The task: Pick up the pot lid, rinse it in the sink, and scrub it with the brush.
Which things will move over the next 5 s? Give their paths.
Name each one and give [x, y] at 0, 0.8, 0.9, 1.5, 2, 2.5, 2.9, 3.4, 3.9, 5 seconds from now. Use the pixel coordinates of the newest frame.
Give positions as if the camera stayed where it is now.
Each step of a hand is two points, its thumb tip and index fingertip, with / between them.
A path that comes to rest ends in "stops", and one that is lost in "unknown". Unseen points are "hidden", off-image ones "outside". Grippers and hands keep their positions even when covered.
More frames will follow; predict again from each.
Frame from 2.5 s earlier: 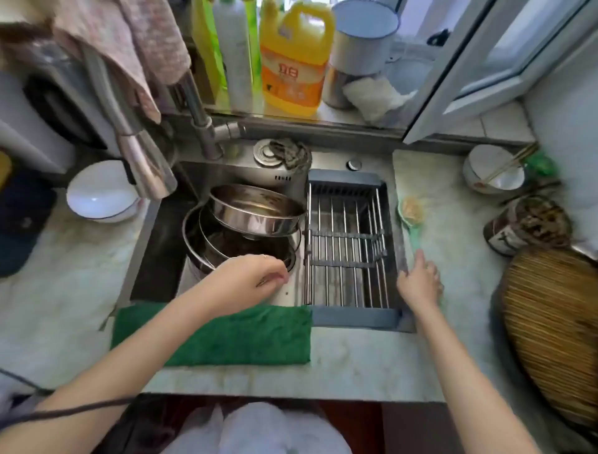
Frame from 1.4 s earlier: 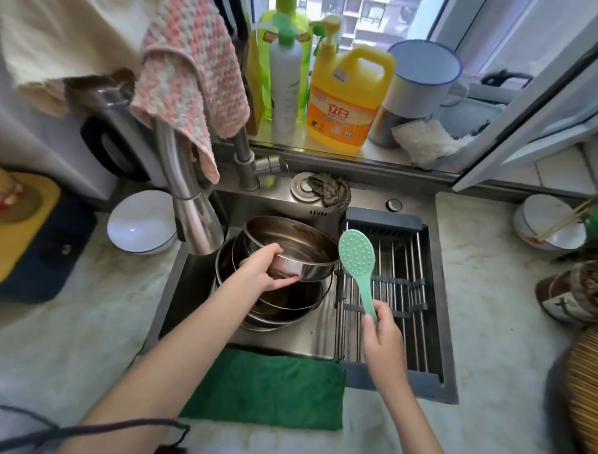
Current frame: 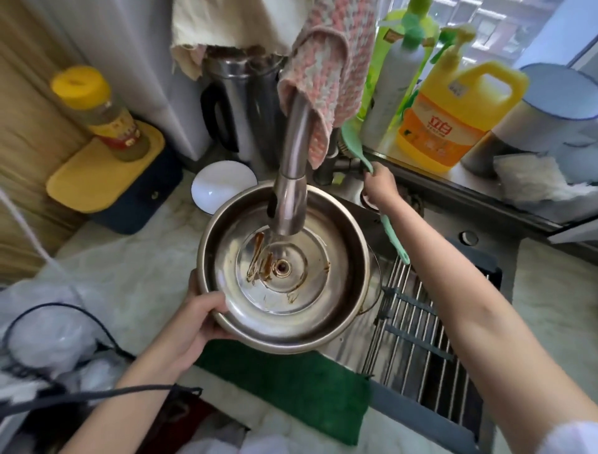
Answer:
stainless steel pot lid: [283, 269] [286, 263] [285, 265] [293, 273] [276, 282] [282, 256] [304, 271] [353, 305] [364, 323] [324, 333]
green long-handled brush: [377, 190] [383, 178] [383, 178] [386, 185] [384, 187] [375, 194] [412, 205] [434, 341] [414, 366] [426, 333]
left hand: [229, 309]/[235, 276] [236, 316]/[256, 294] [235, 316]/[255, 293] [242, 315]/[261, 292] [220, 313]/[244, 305] [234, 305]/[252, 287] [250, 312]/[275, 289] [293, 321]/[319, 314] [295, 337]/[318, 323] [264, 347]/[290, 326]
right hand: [368, 170]/[366, 165] [378, 174]/[365, 165] [378, 175]/[365, 167] [375, 173]/[372, 167] [374, 176]/[372, 166] [367, 171]/[363, 170] [396, 192]/[391, 174] [381, 305]/[380, 297] [361, 334]/[363, 333] [379, 300]/[380, 297]

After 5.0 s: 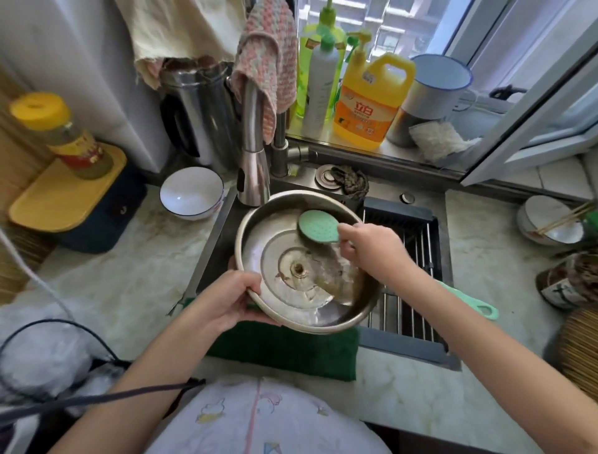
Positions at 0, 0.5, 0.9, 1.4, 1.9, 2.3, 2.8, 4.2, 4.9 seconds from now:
stainless steel pot lid: [306, 262] [316, 274] [316, 260] [312, 264] [330, 271] [334, 269] [316, 247] [315, 250] [324, 240]
green long-handled brush: [385, 257] [396, 283] [408, 272] [418, 289] [398, 265] [384, 271] [446, 277] [428, 222] [442, 265]
left hand: [261, 296]/[279, 278] [272, 310]/[289, 290] [269, 300]/[288, 282] [263, 300]/[285, 287] [280, 305]/[298, 297] [281, 304]/[301, 295] [279, 287]/[286, 265] [279, 278]/[277, 247] [294, 275]/[278, 228]
right hand: [345, 243]/[345, 242] [348, 281]/[346, 281] [354, 268]/[353, 263] [360, 295]/[359, 293] [341, 261]/[341, 255] [334, 264]/[333, 261] [382, 255]/[383, 253] [379, 233]/[377, 233] [381, 265]/[379, 267]

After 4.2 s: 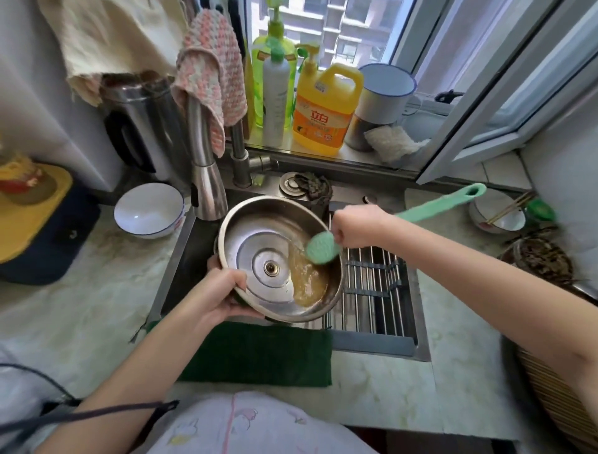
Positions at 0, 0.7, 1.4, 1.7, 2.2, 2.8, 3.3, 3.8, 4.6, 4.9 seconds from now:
stainless steel pot lid: [279, 259] [287, 249] [299, 239] [291, 241] [300, 275] [261, 286] [287, 276] [304, 269] [294, 251] [311, 245]
green long-handled brush: [385, 223] [401, 262] [396, 290] [386, 307] [356, 211] [322, 194] [338, 190] [363, 220] [401, 288] [384, 267]
left hand: [244, 292]/[241, 259] [259, 287]/[240, 240] [265, 291]/[250, 247] [258, 291]/[261, 272] [243, 314]/[268, 302] [190, 304]/[209, 307] [224, 302]/[245, 304] [247, 297]/[268, 295] [259, 286]/[257, 250] [269, 287]/[267, 247]
right hand: [341, 236]/[339, 237] [346, 268]/[344, 270] [327, 291]/[330, 294] [313, 295]/[318, 301] [325, 232]/[314, 228] [302, 221]/[290, 220] [310, 215]/[304, 212] [320, 229]/[315, 223] [342, 284]/[336, 281] [336, 249]/[335, 247]

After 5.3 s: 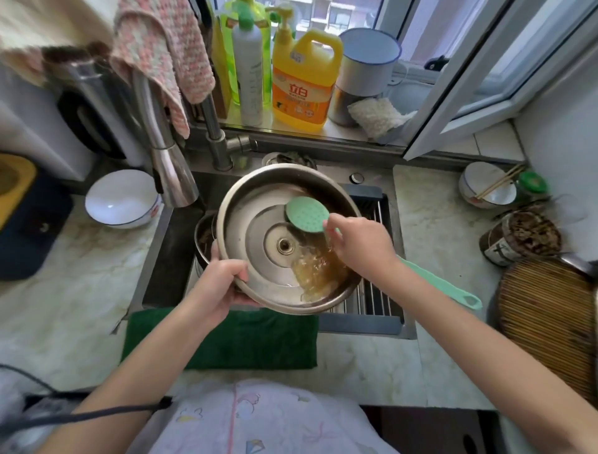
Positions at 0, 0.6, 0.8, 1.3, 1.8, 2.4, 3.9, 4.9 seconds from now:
stainless steel pot lid: [290, 239] [290, 240] [283, 237] [298, 221] [322, 224] [365, 221] [284, 216] [288, 216]
green long-handled brush: [374, 250] [351, 281] [386, 267] [382, 298] [402, 252] [430, 236] [351, 227] [352, 226]
left hand: [245, 283]/[247, 242] [245, 284]/[245, 238] [246, 280]/[235, 229] [267, 266]/[244, 219] [290, 257]/[276, 206] [251, 227]/[215, 197] [237, 162]/[239, 141] [253, 144]/[254, 130]
right hand: [327, 230]/[326, 227] [301, 263]/[297, 262] [344, 236]/[342, 234] [325, 277]/[326, 282] [372, 228]/[379, 221] [420, 224]/[415, 215] [336, 217]/[333, 217] [340, 214]/[334, 210]

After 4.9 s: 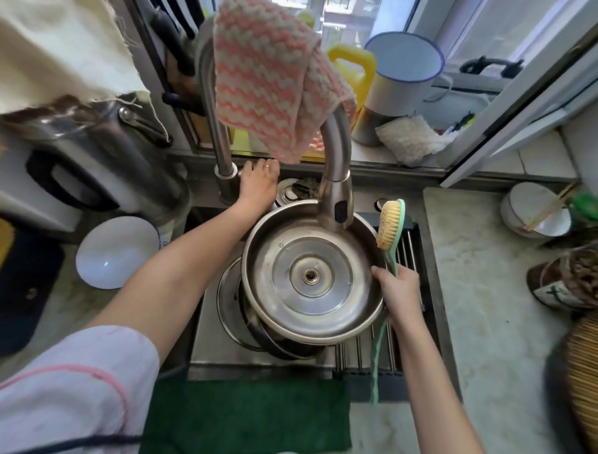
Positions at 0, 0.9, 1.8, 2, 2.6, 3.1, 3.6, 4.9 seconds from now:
stainless steel pot lid: [313, 272] [328, 277] [367, 263] [369, 271] [363, 280] [354, 271] [323, 272] [285, 265]
green long-handled brush: [391, 286] [403, 289] [442, 268] [443, 269] [437, 270] [432, 294] [433, 298] [411, 278]
left hand: [266, 177]/[265, 160] [305, 225]/[313, 206] [332, 288]/[327, 250] [323, 285]/[327, 251] [318, 269]/[321, 236] [314, 297]/[285, 254] [278, 317]/[292, 301] [250, 309]/[235, 269]
right hand: [374, 269]/[368, 267] [388, 273]/[383, 276] [436, 255]/[433, 229] [435, 263]/[430, 235] [431, 266]/[423, 238] [418, 284]/[414, 287] [392, 255]/[399, 241] [346, 282]/[343, 275]

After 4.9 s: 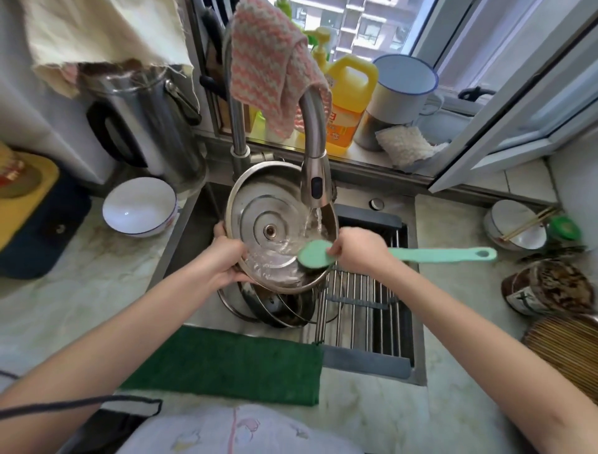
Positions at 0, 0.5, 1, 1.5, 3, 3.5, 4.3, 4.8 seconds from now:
stainless steel pot lid: [280, 227] [282, 235] [288, 251] [290, 250] [293, 262] [293, 257] [305, 256] [308, 260]
green long-handled brush: [388, 255] [358, 301] [384, 226] [382, 296] [399, 242] [410, 259] [423, 273] [375, 268]
left hand: [245, 257]/[238, 227] [247, 259]/[235, 225] [246, 277]/[246, 247] [250, 279]/[248, 248] [252, 287]/[253, 252] [254, 288]/[249, 246] [266, 290]/[271, 268] [262, 296]/[277, 283]
right hand: [331, 253]/[330, 248] [304, 288]/[298, 286] [349, 240]/[337, 224] [329, 294]/[324, 296] [350, 251]/[343, 245] [354, 263]/[350, 258] [372, 258]/[365, 250] [330, 257]/[317, 247]

